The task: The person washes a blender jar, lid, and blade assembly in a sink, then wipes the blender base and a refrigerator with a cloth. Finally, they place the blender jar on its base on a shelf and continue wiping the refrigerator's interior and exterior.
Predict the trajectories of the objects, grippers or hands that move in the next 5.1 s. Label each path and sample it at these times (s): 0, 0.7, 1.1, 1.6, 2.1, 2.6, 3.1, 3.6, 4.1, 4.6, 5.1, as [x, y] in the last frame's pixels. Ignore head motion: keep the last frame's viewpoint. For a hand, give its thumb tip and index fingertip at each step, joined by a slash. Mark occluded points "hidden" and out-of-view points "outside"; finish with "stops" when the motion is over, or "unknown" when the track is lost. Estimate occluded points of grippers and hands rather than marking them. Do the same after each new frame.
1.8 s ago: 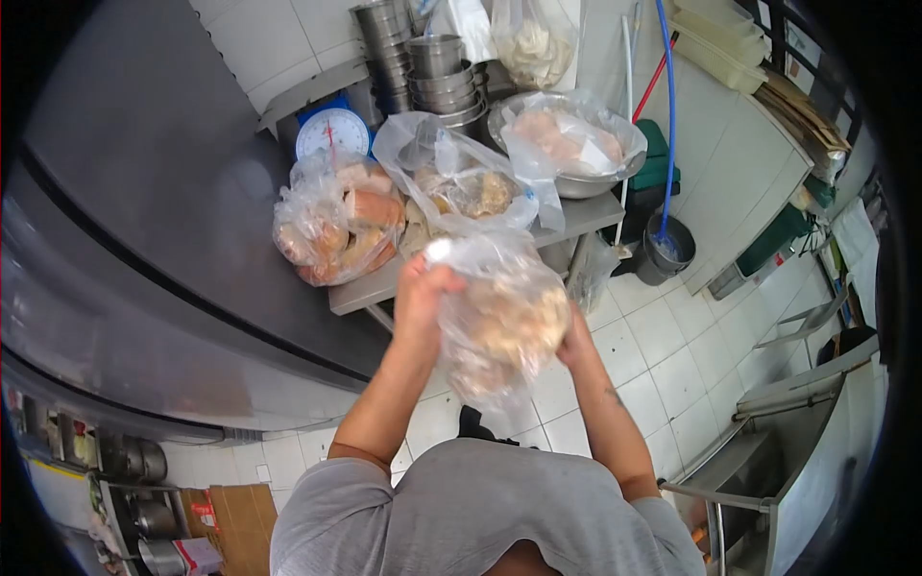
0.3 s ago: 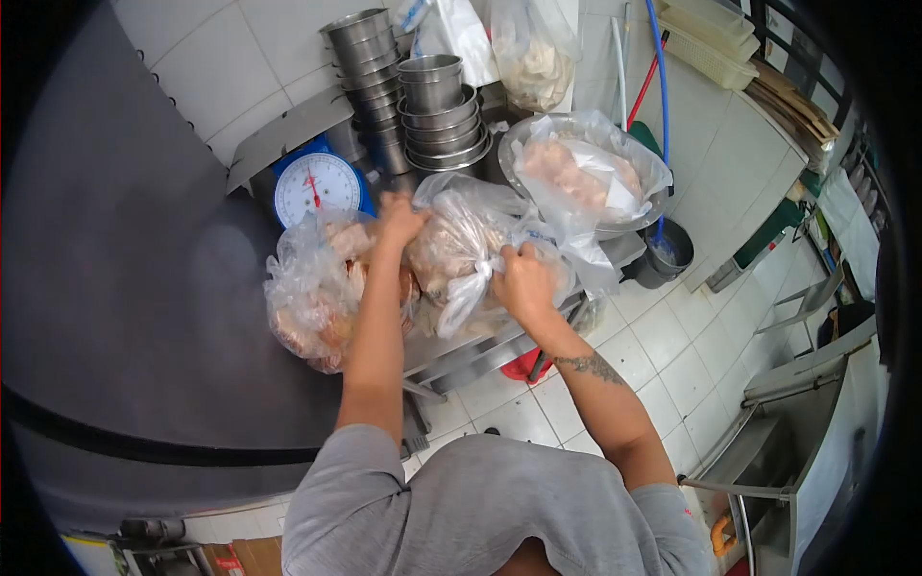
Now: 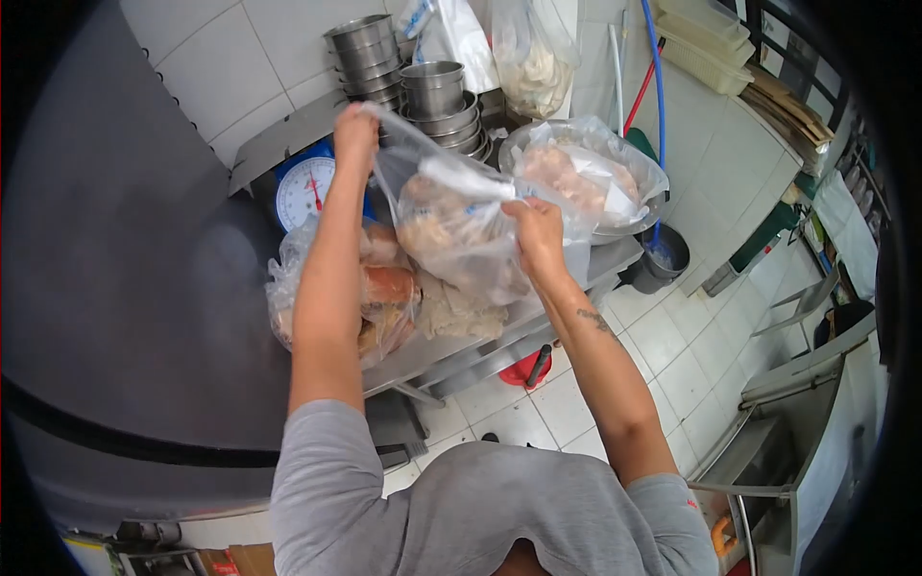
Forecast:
knotted clear bag of meat: [449, 219] [478, 254] [461, 239] [477, 256] stops
large open translucent plastic bag: [461, 219] [479, 251] [461, 235] [466, 260] stops
beige cloth: [461, 310] [461, 310] [461, 310] [450, 393] [440, 556] [224, 537] [357, 499] [108, 497] [353, 531] outside [350, 499]
left hand: [372, 114]/[379, 118] [455, 209]/[457, 181] [429, 315]/[423, 313] [425, 423]/[432, 424] outside outside [372, 574]/[370, 573] [367, 575]/[364, 572] [398, 571]/[399, 569] outside/[135, 572] [338, 477]/[329, 490]
right hand: [510, 206]/[507, 214] [529, 307]/[543, 294] [501, 303]/[506, 260] [488, 395]/[486, 360] [458, 447]/[440, 446] [184, 475]/[174, 448] [352, 488]/[353, 468] [80, 466]/[60, 425] [337, 514]/[318, 496] [391, 558]/[355, 553] [392, 485]/[376, 477]

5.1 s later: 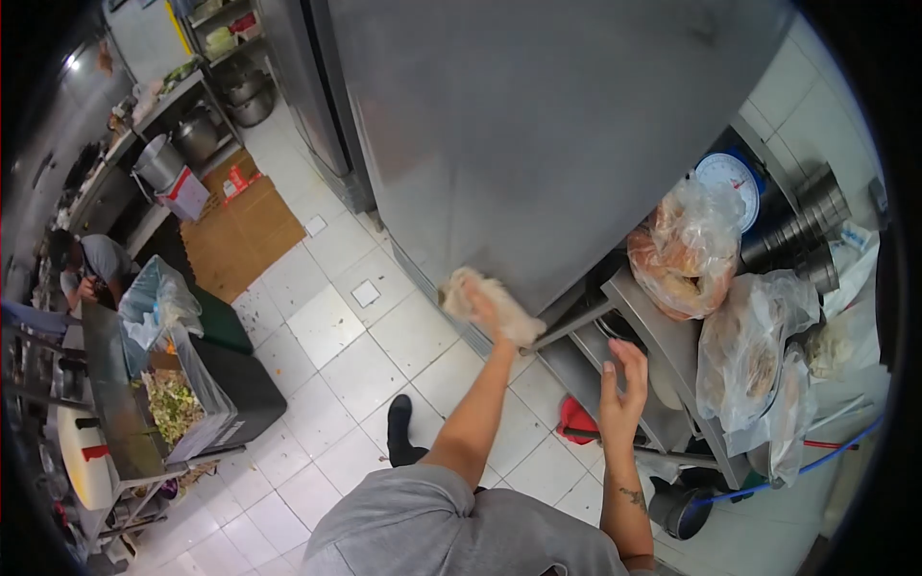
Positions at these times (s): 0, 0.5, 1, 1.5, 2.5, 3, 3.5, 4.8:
beige cloth: [490, 307] [540, 21] [358, 98] outside outside [295, 14] [298, 40] [266, 77]
left hand: [499, 283]/[471, 275] [538, 1]/outside [395, 55]/[384, 42] outside unknown
right hand: [610, 366]/[614, 345] [617, 247]/[670, 218] [596, 189]/[678, 196] [605, 195]/[688, 219] [741, 361]/[759, 348] [302, 35]/[312, 40] [290, 9]/[298, 6] [304, 30]/[326, 30]

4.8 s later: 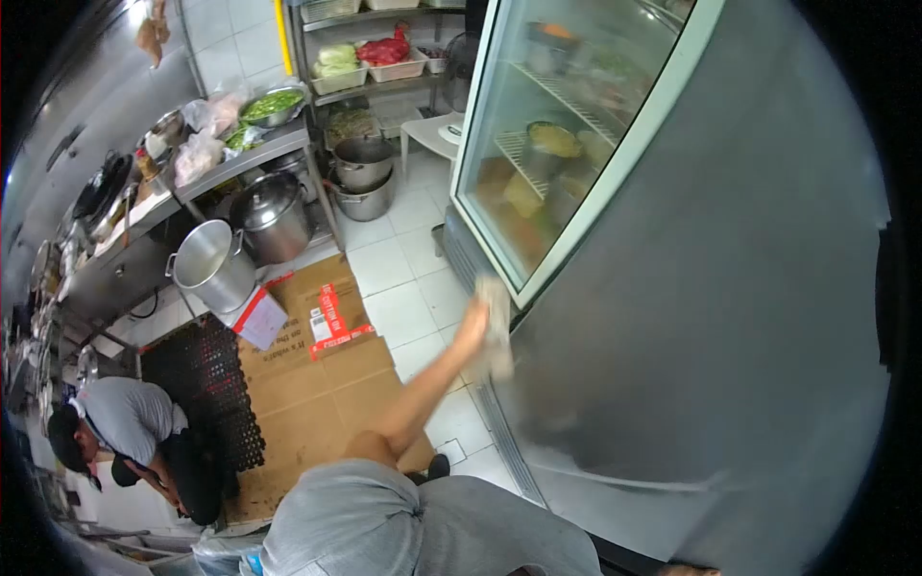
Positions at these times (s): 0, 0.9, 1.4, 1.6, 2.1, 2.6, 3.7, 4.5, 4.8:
beige cloth: [494, 328] [676, 115] [642, 137] [594, 56] [563, 75] [481, 68] [444, 251] [480, 156] [441, 282]
glass refrigerator door: [569, 130] [569, 130] [569, 130] [569, 130] [616, 130] [584, 137] [527, 172] [535, 182] [542, 189]
left hand: [487, 299]/[499, 297] [678, 141]/[690, 128] [621, 156]/[639, 132] [597, 72]/[602, 48] [562, 87]/[559, 69] [495, 64]/[480, 53] [461, 233]/[458, 229] [476, 171]/[474, 154] [470, 271]/[469, 264]
right hand: [708, 556]/[717, 550] [490, 337]/[491, 342] [534, 256]/[536, 255] [565, 235]/[571, 236] [644, 179]/[659, 201] [620, 152]/[644, 176] [535, 194]/[532, 190] [521, 201]/[512, 195] [496, 191]/[503, 194]

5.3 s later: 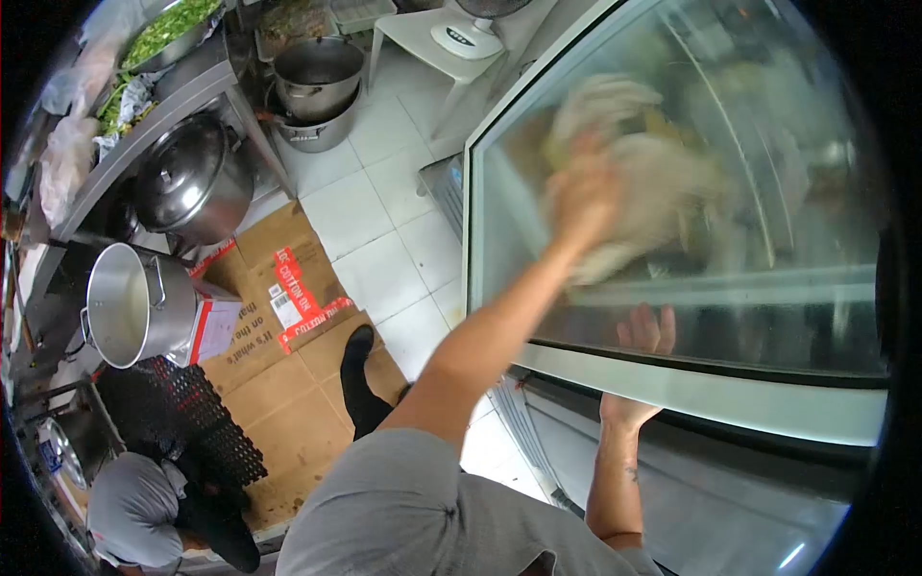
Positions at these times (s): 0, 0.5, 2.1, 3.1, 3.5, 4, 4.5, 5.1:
beige cloth: [627, 180] [758, 203] [418, 177] [415, 210] [487, 145] hidden [370, 236] [431, 172]
glass refrigerator door: [677, 216] [723, 186] outside [294, 45] [292, 29] outside outside outside
left hand: [623, 189]/[606, 155] [709, 253]/[698, 189] [290, 292]/[285, 264] [243, 289]/[223, 260] [247, 266]/[227, 237] [274, 215]/[258, 188] [291, 234]/[273, 213] [293, 234]/[280, 214]
right hand: [677, 354]/[665, 310] [632, 365]/[618, 320] [382, 188]/[434, 149] [406, 196]/[415, 193] [495, 135]/[485, 131] unknown

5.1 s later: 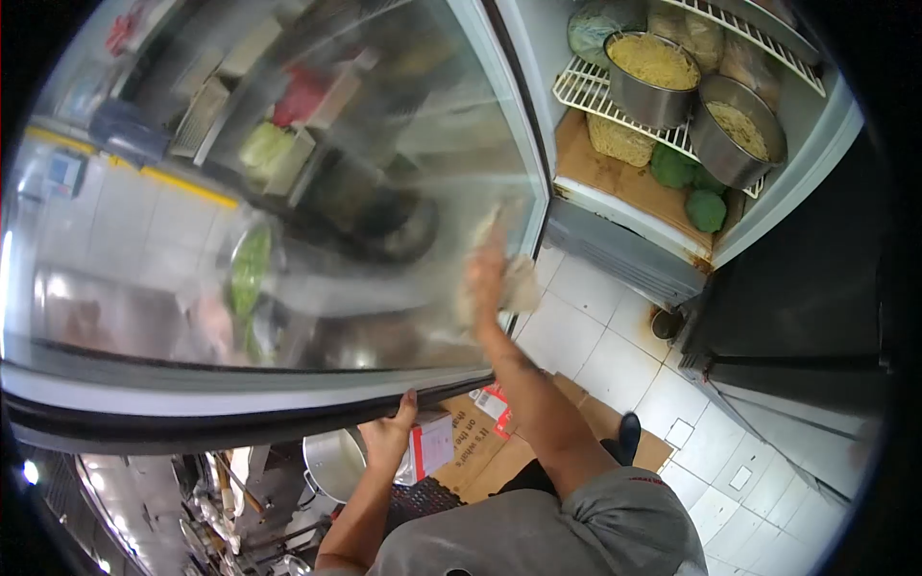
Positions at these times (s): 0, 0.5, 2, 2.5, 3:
beige cloth: [497, 274] [399, 327] [451, 8] [313, 20] hidden
glass refrigerator door: [295, 216] [263, 192] [240, 135] [280, 138] [363, 151]
left hand: [411, 394]/[396, 385] [410, 420]/[388, 391] [401, 401]/[388, 388] unknown
right hand: [452, 276]/[462, 253] [370, 386]/[378, 339] outside unknown

